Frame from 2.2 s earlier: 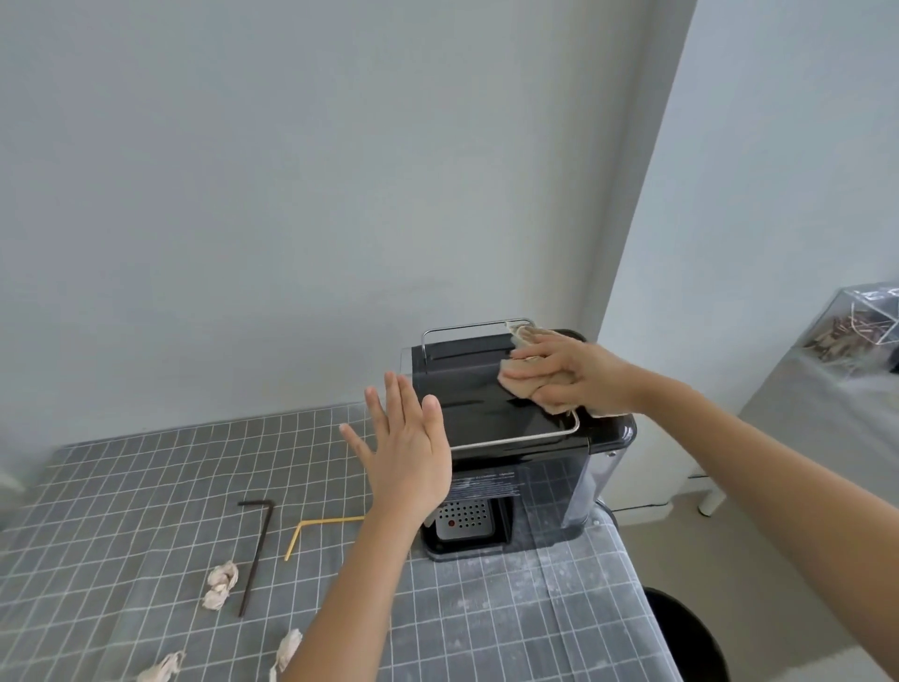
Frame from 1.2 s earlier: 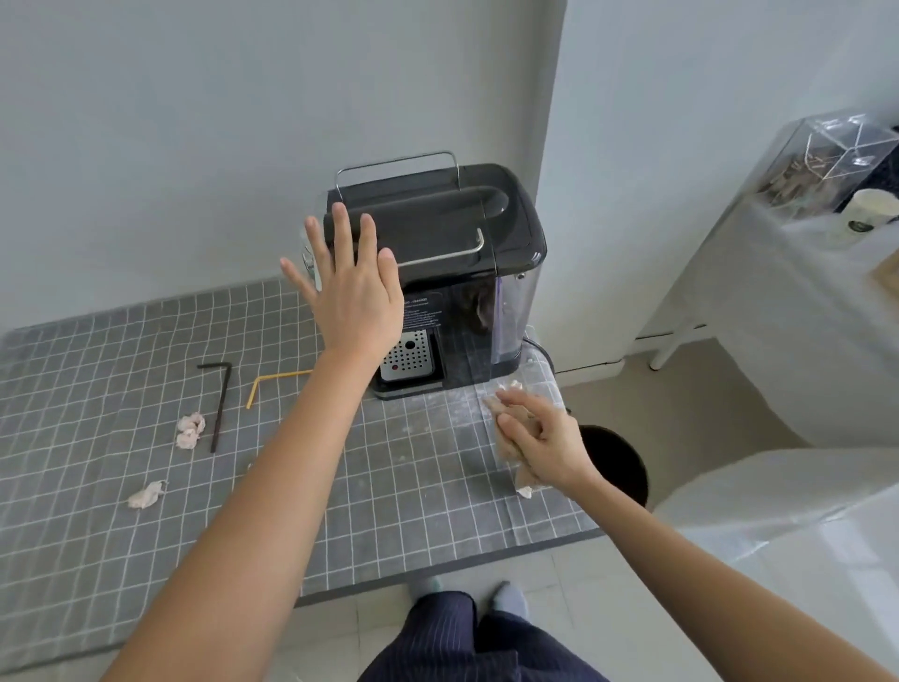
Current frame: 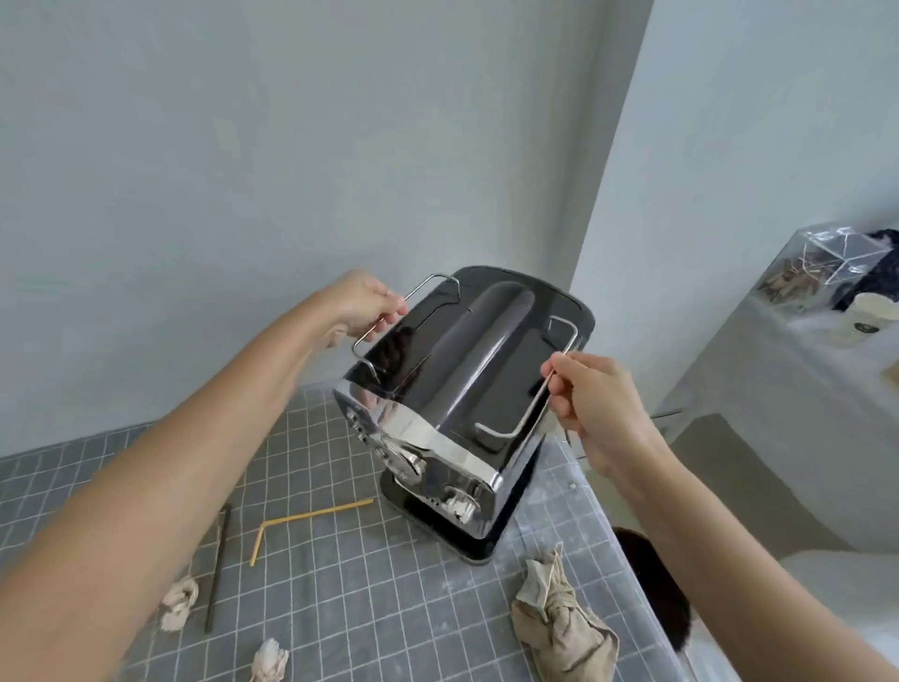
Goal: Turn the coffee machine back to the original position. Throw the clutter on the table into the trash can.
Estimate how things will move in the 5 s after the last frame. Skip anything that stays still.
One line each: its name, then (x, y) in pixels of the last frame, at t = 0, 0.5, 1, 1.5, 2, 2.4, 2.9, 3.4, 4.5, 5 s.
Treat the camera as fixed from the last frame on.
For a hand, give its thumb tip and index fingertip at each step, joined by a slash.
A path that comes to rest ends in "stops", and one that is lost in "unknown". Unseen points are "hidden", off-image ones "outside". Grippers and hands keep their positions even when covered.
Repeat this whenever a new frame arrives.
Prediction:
black coffee machine: (461, 401) (477, 393) (482, 398) (474, 389) stops
yellow bent straw: (302, 516) (302, 516) (302, 516) (302, 516) (302, 516) (302, 516) (287, 516) (307, 502) (660, 537) hidden
dark brown bent straw: (219, 562) (219, 562) (219, 562) (219, 562) (219, 562) (219, 562) (219, 562) (226, 530) (658, 570) hidden
crumpled tissue: (178, 602) (178, 602) (178, 602) (178, 602) (178, 602) (178, 602) (193, 596) hidden (650, 571) (704, 569)
crumpled tissue: (268, 661) (268, 661) (268, 661) (268, 661) (268, 661) (265, 677) hidden hidden (689, 536) (718, 592)
left hand: (398, 304)/(403, 315) (385, 345)/(391, 354) (394, 360)/(400, 367) (173, 504)/(175, 483) (160, 676)/(149, 643) (138, 637)/(152, 581) (197, 601)/(197, 583) (230, 539)/(216, 550) (649, 559)/(665, 570) (696, 553)/(708, 573)
right hand: (556, 370)/(544, 378) (551, 315)/(554, 322) (560, 300)/(576, 323) (267, 378)/(274, 383) (236, 649)/(237, 618) outside/(256, 673) (312, 515)/(310, 500) (335, 518)/(343, 520) (665, 550)/(656, 548) (703, 576)/(697, 580)

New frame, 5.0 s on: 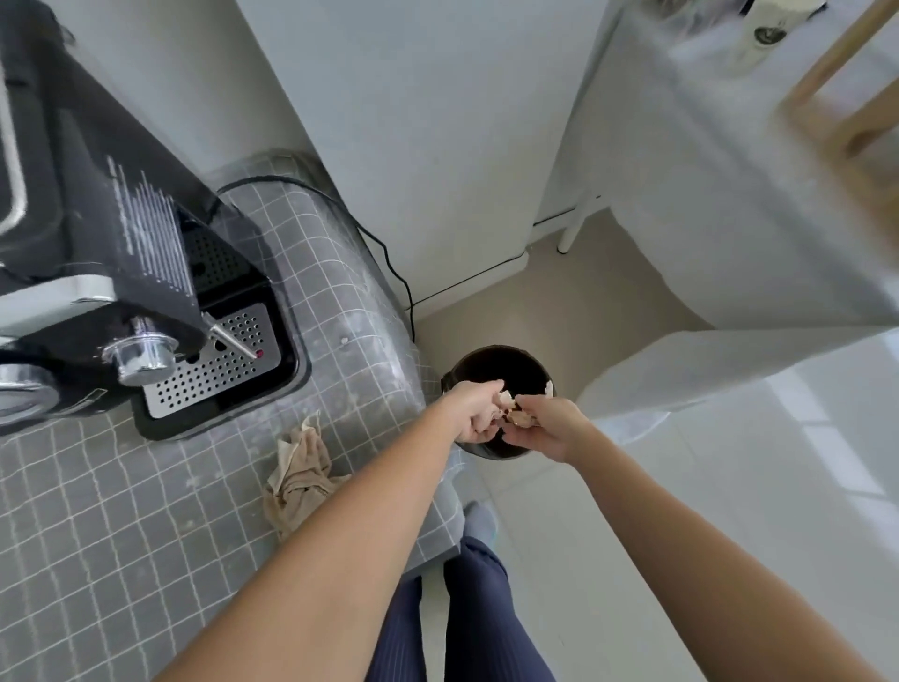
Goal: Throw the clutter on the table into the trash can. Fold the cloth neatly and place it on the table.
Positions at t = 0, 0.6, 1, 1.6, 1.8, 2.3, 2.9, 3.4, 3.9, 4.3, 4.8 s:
beige cloth: (301, 481) (301, 481) (301, 481) (274, 542) (140, 595) outside outside outside outside (71, 593) (75, 595)
left hand: (501, 385)/(507, 405) (477, 367)/(473, 377) (345, 372)/(359, 365) (206, 564)/(219, 518) (119, 651)/(118, 535) outside outside outside outside outside (112, 516)/(124, 480)
right hand: (511, 405)/(508, 409) (523, 383)/(520, 385) (404, 360)/(399, 362) (242, 545)/(248, 528) (104, 584)/(132, 617) outside outside outside (134, 632)/(111, 649) (153, 518)/(164, 495) (170, 572)/(170, 582)

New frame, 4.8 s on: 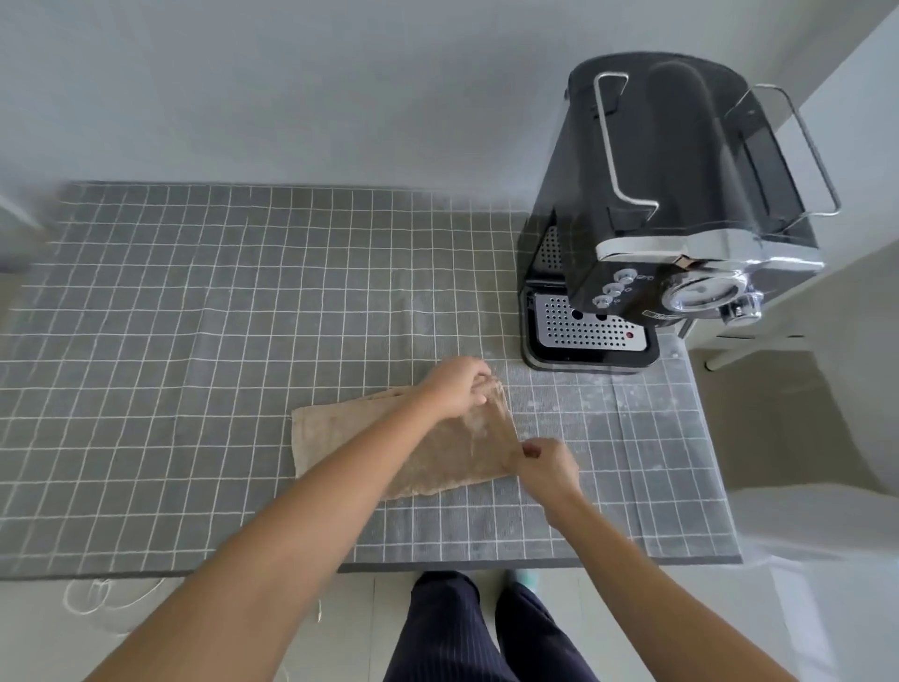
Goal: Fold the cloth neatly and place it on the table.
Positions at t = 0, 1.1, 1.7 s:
beige cloth: (414, 446) (416, 449) (646, 460)
left hand: (484, 400)/(489, 379) (439, 402)/(429, 399) (673, 417)/(665, 403)
right hand: (516, 463)/(515, 471) (474, 464)/(475, 470) (705, 487)/(713, 490)

